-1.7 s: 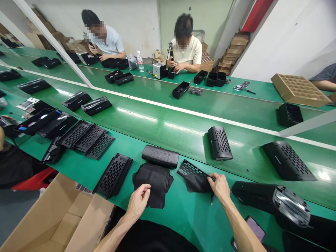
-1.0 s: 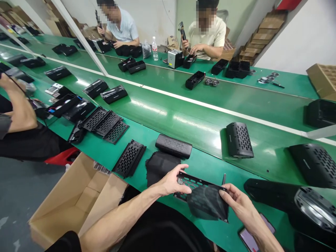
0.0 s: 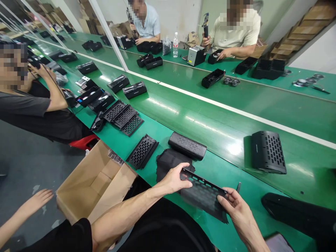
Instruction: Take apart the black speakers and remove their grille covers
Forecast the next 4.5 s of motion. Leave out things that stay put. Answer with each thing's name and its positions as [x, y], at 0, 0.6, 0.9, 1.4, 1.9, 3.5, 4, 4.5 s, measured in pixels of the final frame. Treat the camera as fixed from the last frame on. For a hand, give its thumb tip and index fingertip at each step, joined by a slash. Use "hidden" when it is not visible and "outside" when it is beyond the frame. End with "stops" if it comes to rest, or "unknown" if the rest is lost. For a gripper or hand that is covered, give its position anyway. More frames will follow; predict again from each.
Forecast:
black grille cover with mesh cloth: [204, 193] [201, 191] [200, 190] [197, 189] [196, 187] [195, 186] [197, 187] [197, 189]
left hand: [192, 186]/[189, 164] [188, 186]/[182, 160] [186, 188]/[188, 166] unknown
right hand: [219, 194]/[221, 190] [215, 195]/[216, 189] [212, 194]/[214, 186] [211, 188]/[213, 186] [214, 188]/[216, 188] [213, 188]/[215, 188] [219, 191]/[220, 191] [220, 192]/[220, 192]

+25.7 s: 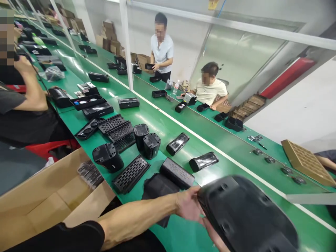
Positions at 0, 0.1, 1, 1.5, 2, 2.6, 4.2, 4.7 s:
black speaker: [247, 216] [226, 199] [189, 224] [176, 242] [181, 245] [193, 225] [209, 177] [209, 177]
stack of black grille covers: [131, 174] [131, 174] [131, 174] [131, 174] [131, 174] [131, 174] [136, 173] [166, 198]
left hand: [198, 183]/[215, 197] [194, 182]/[205, 181] [184, 195]/[179, 183] [178, 202]/[172, 205] [178, 205]/[174, 202] [191, 191]/[189, 180] [137, 168]/[134, 164] [163, 207]/[162, 191]

